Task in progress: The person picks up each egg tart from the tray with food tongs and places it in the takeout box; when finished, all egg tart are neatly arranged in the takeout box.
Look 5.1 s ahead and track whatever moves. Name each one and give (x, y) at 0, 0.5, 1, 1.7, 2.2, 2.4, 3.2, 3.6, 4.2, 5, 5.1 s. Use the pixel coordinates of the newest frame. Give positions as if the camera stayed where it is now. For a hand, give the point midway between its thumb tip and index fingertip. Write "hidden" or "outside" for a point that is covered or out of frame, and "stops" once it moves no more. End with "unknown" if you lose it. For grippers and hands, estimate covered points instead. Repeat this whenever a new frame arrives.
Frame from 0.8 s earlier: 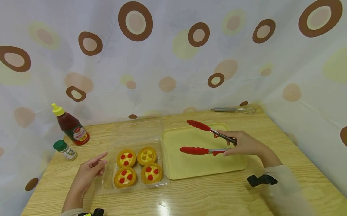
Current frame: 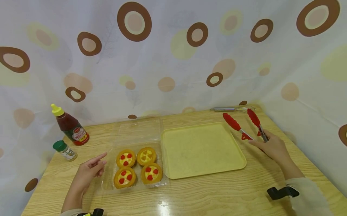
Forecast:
left hand: (113, 153) (113, 154) (113, 154) (113, 154) (113, 153) (113, 154) (113, 154) (113, 154) (113, 154) (105, 150) (102, 151)
right hand: (256, 134) (260, 134) (258, 136) (257, 141) (262, 125) (250, 119) (182, 126) (168, 129) (164, 129) (165, 131) (165, 133)

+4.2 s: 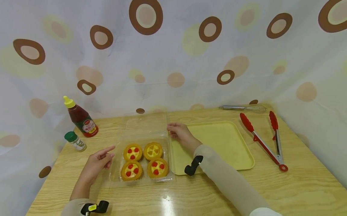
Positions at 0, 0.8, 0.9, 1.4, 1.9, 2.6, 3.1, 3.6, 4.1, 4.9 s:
clear plastic takeout box of egg tarts: (143, 157) (142, 157) (142, 157) (140, 159) (139, 160) (139, 159) (140, 148) stops
left hand: (121, 148) (113, 144) (110, 144) (107, 153) (112, 164) (114, 162) (117, 152) stops
right hand: (172, 126) (172, 128) (172, 130) (174, 139) (175, 143) (174, 159) (173, 148) stops

